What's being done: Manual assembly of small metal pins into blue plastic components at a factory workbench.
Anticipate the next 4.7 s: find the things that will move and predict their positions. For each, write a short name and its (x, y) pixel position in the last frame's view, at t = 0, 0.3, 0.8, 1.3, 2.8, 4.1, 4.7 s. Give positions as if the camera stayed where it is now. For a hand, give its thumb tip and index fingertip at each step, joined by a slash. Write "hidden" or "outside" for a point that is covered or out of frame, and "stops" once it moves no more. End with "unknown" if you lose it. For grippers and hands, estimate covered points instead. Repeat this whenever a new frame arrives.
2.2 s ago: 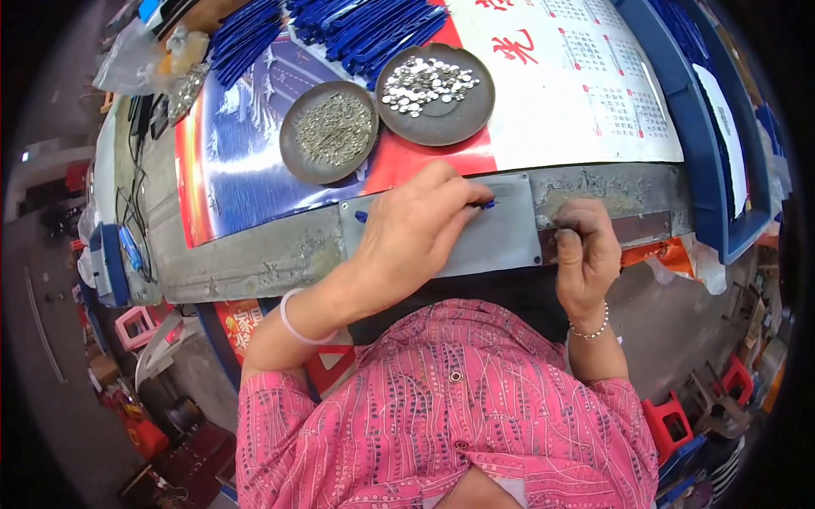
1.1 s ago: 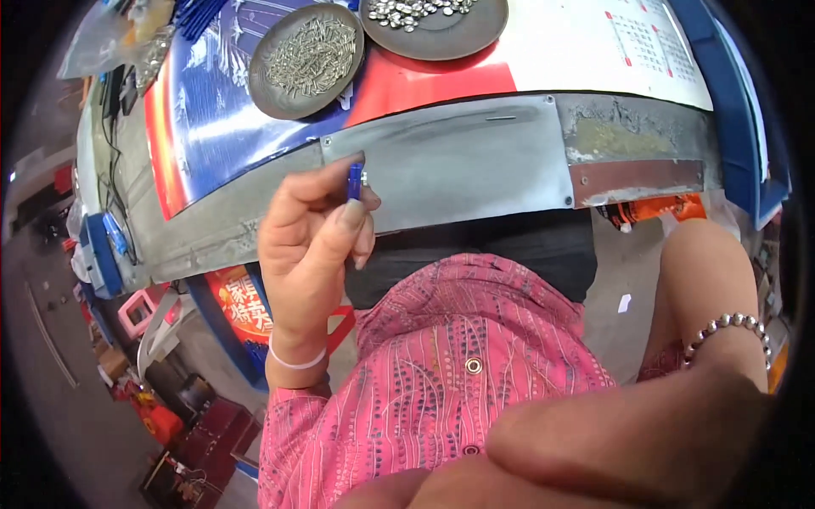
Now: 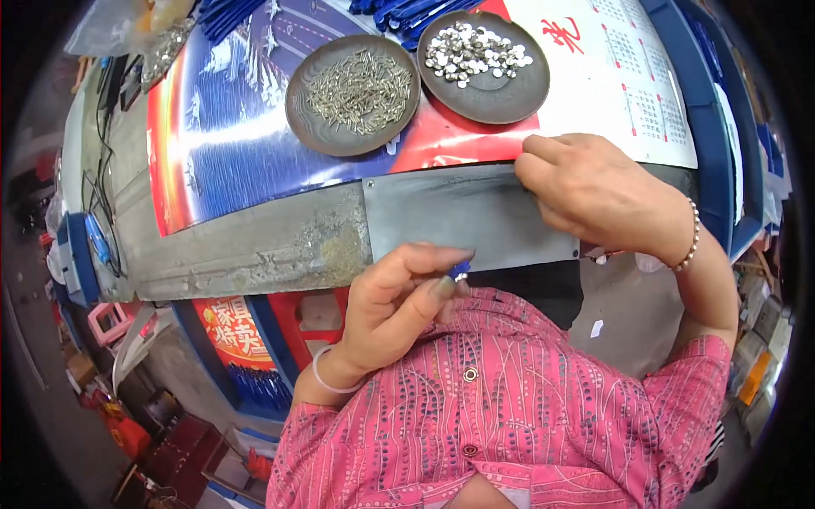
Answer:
blue plastic stick: (457, 271) (468, 286) (478, 299) (473, 297) (478, 333) (469, 328) (466, 309)
small metal pin: (518, 250) (510, 271) (509, 290) (503, 291) hidden hidden hidden
left hand: (445, 284)/(465, 251) (455, 293)/(469, 266) (467, 306)/(478, 281) (466, 303)/(480, 278) (483, 354)/(489, 322) (485, 342)/(477, 320) (487, 331)/(462, 306)
right hand: (553, 194)/(551, 186) (527, 288)/(540, 266) (529, 293)/(523, 269) (525, 291)/(515, 259) (512, 336)/(500, 316) (516, 337)/(507, 328) (504, 288)/(523, 284)

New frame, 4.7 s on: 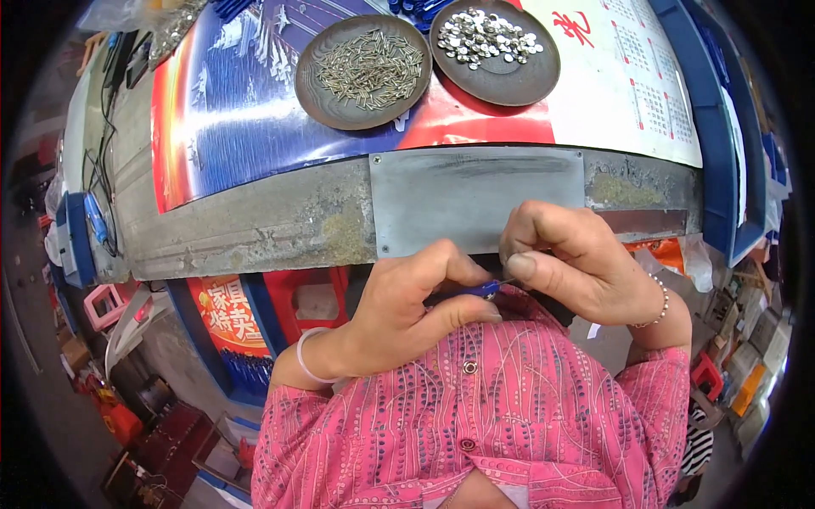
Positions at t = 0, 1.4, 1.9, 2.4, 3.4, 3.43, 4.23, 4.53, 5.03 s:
blue plastic stick: (471, 291) (493, 292) (495, 296) (501, 240) (541, 191) (544, 185) (443, 172) (468, 170) (488, 225)
left hand: (492, 315)/(467, 288) outside (481, 385)/(476, 348) (486, 271)/(490, 221) (513, 201)/(537, 182) (516, 193)/(539, 175) (467, 187)/(502, 168) (498, 190)/(516, 175) (476, 255)/(480, 201)
right hand: (512, 267)/(531, 266) (570, 252)/(562, 246) (557, 263)/(555, 254) (502, 260)/(515, 232) (513, 320)/(533, 303) (509, 321)/(528, 302) (498, 322)/(508, 302) (491, 331)/(503, 311) (504, 266)/(518, 251)

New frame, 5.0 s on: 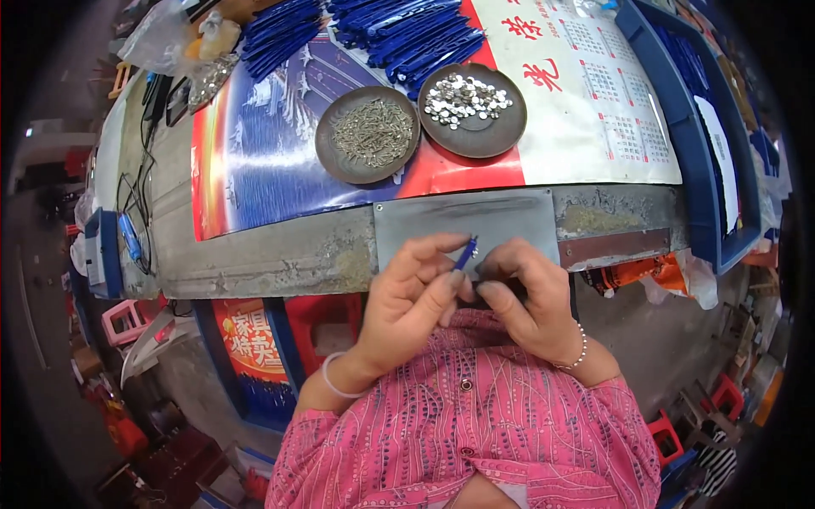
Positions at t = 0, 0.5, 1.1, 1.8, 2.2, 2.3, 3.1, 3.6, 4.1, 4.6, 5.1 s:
blue plastic stick: (465, 256) (467, 262) (470, 271) (459, 261) (460, 266) (459, 263) (450, 268) (460, 265) (451, 269) stops
left hand: (456, 280)/(458, 237) (472, 283)/(475, 254) (460, 294)/(459, 266) (456, 292)/(443, 254) (454, 297)/(444, 268) (454, 297)/(444, 270) (449, 294)/(433, 266) (453, 295)/(443, 262) (443, 297)/(435, 275) (445, 299)/(437, 280) (445, 298)/(440, 272)
right hand: (479, 289)/(492, 277) (473, 253)/(486, 252) (465, 271)/(488, 268) (444, 272)/(466, 263) (448, 268)/(467, 259) (449, 272)/(465, 265) (456, 273)/(465, 264) (447, 265)/(462, 263) (447, 273)/(457, 266) (453, 278)/(461, 272) (459, 269)/(464, 266)

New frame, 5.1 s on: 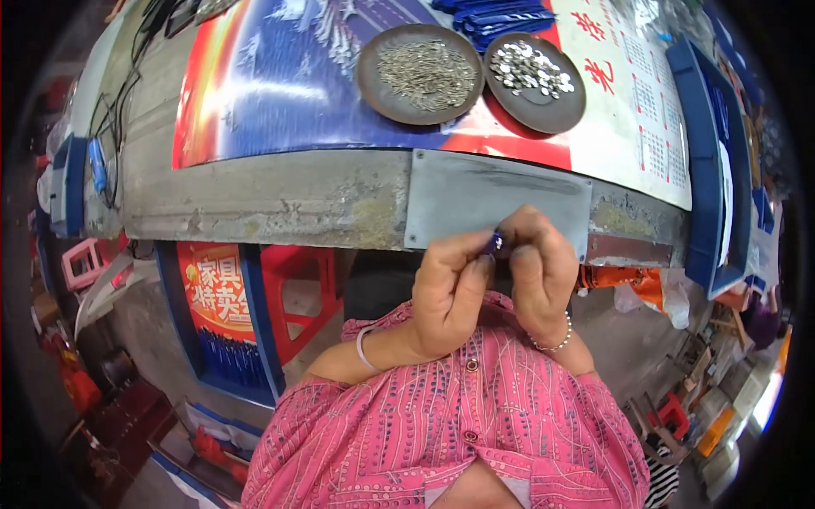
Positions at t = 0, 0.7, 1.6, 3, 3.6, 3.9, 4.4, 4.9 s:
blue plastic stick: hidden hidden hidden hidden (406, 247) (416, 250) (412, 233) (483, 285)
left hand: (480, 270)/(484, 241) (439, 268)/(436, 235) (212, 347)/(207, 342) outside (402, 266)/(400, 238) (412, 271)/(416, 248) (409, 250)/(413, 226) (464, 279)/(472, 261)
right hand: (508, 241)/(509, 238) (491, 212)/(474, 226) (428, 285)/(431, 265) (562, 223)/(567, 222) (449, 80)/(449, 69) (441, 63)/(451, 59) (446, 47)/(440, 48) (498, 256)/(501, 239)

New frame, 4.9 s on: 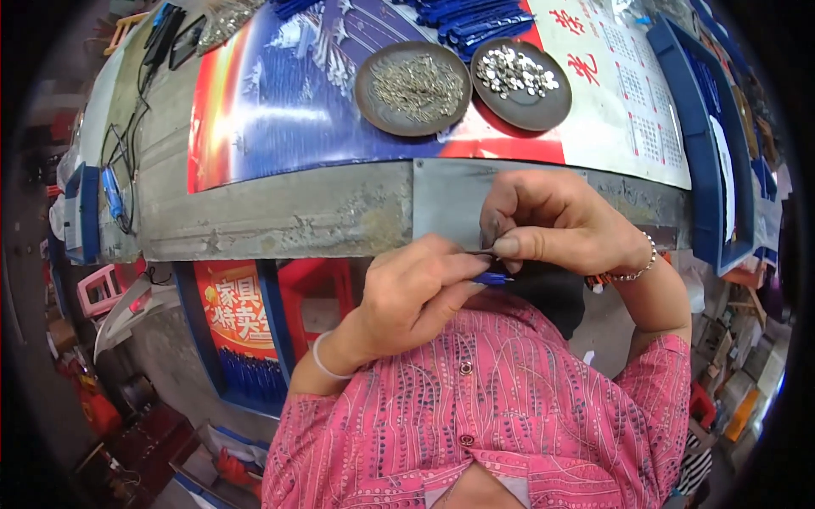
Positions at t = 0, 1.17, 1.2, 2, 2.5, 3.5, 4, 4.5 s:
blue plastic stick: (488, 279) hidden hidden (466, 232) (455, 213) (500, 242) (510, 236) hidden
left hand: (470, 276)/(475, 257) (481, 304)/(478, 292) (481, 305)/(477, 293) (455, 242)/(468, 222) (453, 232)/(455, 201) (493, 266)/(498, 239) (493, 263)/(500, 237) (499, 268)/(501, 235)
right hand: (496, 246)/(498, 232) (506, 313)/(495, 292) (506, 317)/(493, 297) (522, 135)/(518, 102) (520, 162)/(529, 148) (504, 253)/(518, 231) (487, 241)/(509, 241) (511, 221)/(574, 146)

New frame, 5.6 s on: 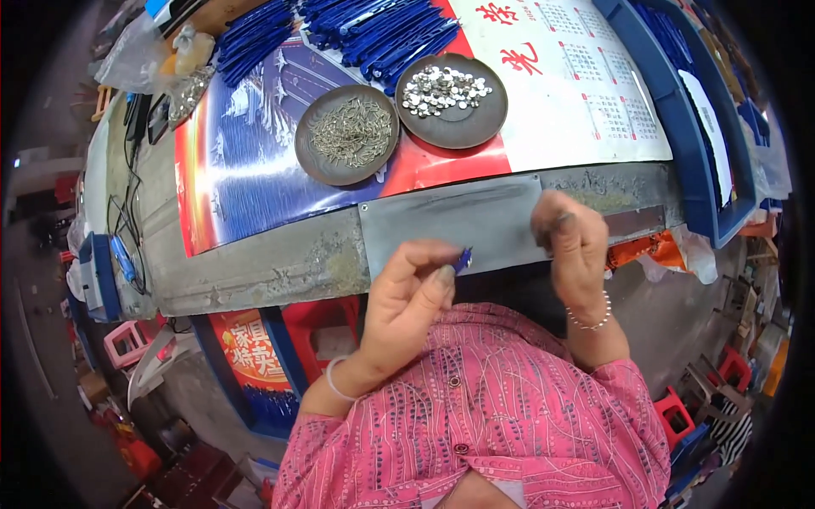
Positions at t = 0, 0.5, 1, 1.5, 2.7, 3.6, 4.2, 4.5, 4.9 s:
blue plastic stick: (461, 261) (458, 195) (401, 210) (441, 202) (459, 276) (450, 281) (450, 281) (443, 286) (439, 283)
small round silver cap: (469, 261) hidden hidden hidden hidden (455, 280) (450, 284) (448, 286) (442, 284)
left hand: (442, 276)/(441, 255) (491, 198)/(507, 187) (426, 220)/(449, 204) (467, 218)/(487, 202) (447, 304)/(443, 279) (446, 303)/(439, 281) (438, 303)/(434, 279) (437, 308)/(431, 288) (436, 306)/(431, 289)
right hand: (558, 216)/(547, 238) (565, 224)/(571, 224) (560, 226)/(566, 224) (546, 230)/(560, 226) (439, 285)/(465, 276) (462, 272)/(459, 272) (438, 284)/(453, 275) (455, 283)/(456, 279) (445, 289)/(451, 280)

